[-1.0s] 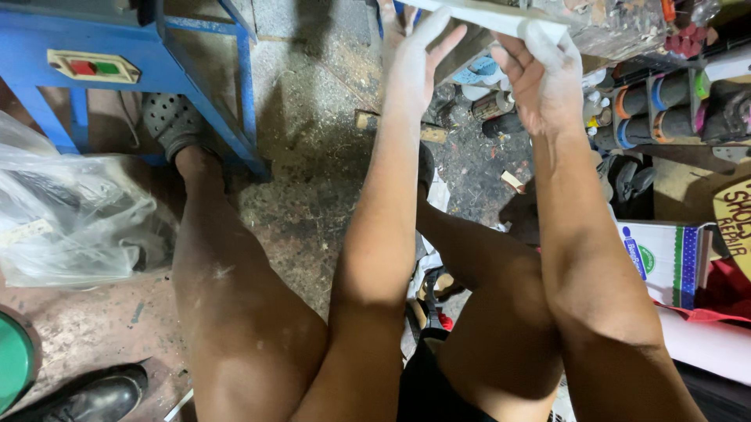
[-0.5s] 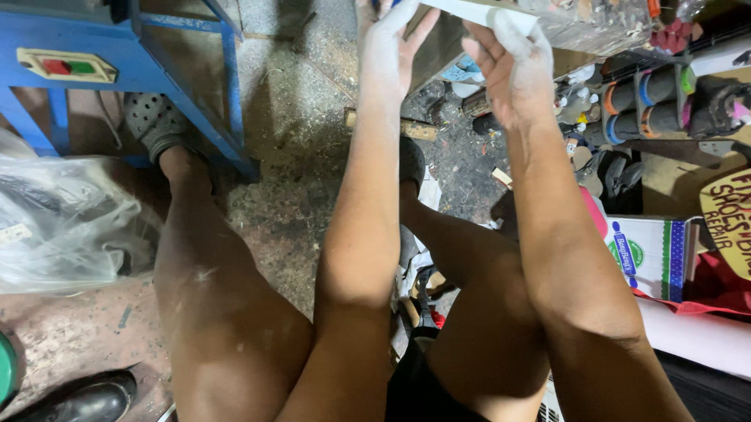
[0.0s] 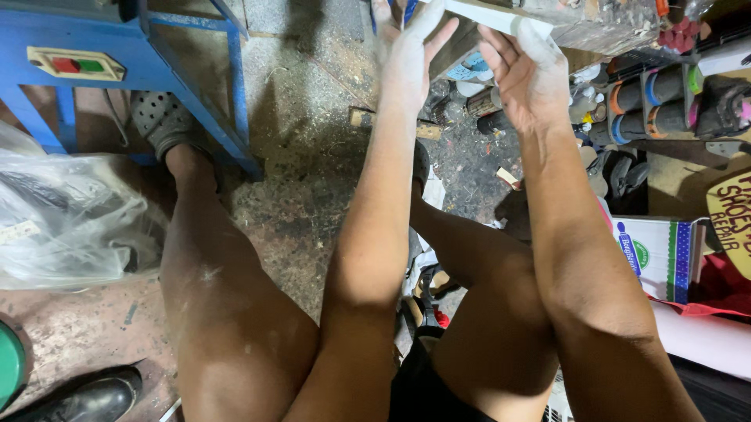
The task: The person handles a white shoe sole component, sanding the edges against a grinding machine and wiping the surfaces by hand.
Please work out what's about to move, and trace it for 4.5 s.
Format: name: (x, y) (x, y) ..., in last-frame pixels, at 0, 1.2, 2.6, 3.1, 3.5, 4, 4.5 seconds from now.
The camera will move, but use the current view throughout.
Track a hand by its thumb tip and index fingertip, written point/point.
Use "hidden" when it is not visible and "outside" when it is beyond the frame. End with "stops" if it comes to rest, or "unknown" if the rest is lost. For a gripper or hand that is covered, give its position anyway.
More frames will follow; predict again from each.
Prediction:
white shoe sole: (481, 12) (456, 23) (467, 15) (461, 22) (443, 31) (376, 49) (311, 23)
left hand: (435, 4)/outside (449, 32)/outside (439, 15)/outside (453, 37)/outside (411, 33)/outside (339, 26)/(385, 28) (302, 48)/(303, 38)
right hand: (526, 23)/(511, 8) (535, 38)/(515, 26) (535, 28)/(508, 21) (536, 47)/(507, 30) (525, 43)/(479, 43) (386, 68)/(357, 73) (301, 40)/(292, 73)

